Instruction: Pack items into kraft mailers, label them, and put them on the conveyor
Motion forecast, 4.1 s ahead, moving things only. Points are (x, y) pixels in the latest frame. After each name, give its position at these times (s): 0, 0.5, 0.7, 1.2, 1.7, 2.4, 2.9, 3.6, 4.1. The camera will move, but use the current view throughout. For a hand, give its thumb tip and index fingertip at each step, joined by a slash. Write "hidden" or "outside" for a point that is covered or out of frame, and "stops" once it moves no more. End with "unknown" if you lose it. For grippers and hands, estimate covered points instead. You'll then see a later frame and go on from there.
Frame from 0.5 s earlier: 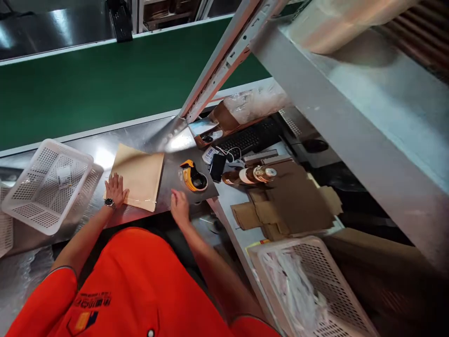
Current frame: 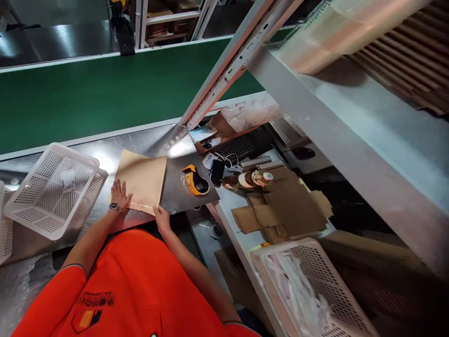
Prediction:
white shipping label: (68, 180) (68, 180) (68, 180) (70, 178) (72, 177) (156, 215) (191, 213) (198, 228) (208, 236)
left hand: (132, 191)/(124, 181) (128, 198)/(121, 186) (124, 197)/(119, 183) (81, 187)/(67, 183) (76, 182)/(72, 175) (146, 216)/(154, 206) (181, 216)/(179, 211) (206, 239)/(199, 235) (215, 243)/(204, 239)

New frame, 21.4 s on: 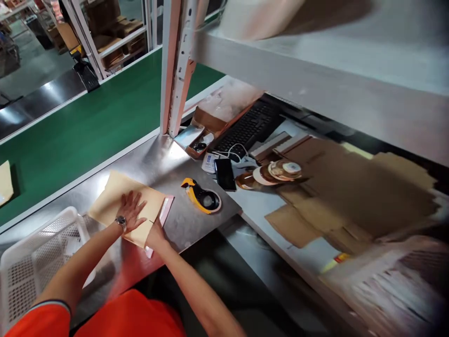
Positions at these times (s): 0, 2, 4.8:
left hand: (145, 217)/(146, 201) (135, 239)/(147, 209) (78, 244)/(77, 243)

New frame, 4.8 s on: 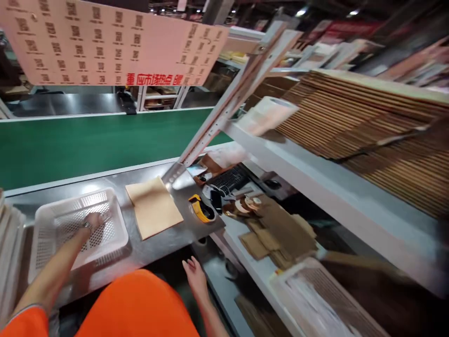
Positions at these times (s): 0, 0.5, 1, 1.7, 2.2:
white shipping label: hidden (151, 238) (148, 239) (154, 229) (180, 240)
left hand: (105, 220)/(102, 220) (156, 248)/(153, 249) (152, 258)/(144, 259) (168, 247)/(162, 249) (196, 261)/(187, 261)
right hand: (182, 255)/(185, 254) (158, 237)/(157, 240) (151, 234)/(149, 233) (169, 249)/(162, 249) (197, 263)/(187, 262)

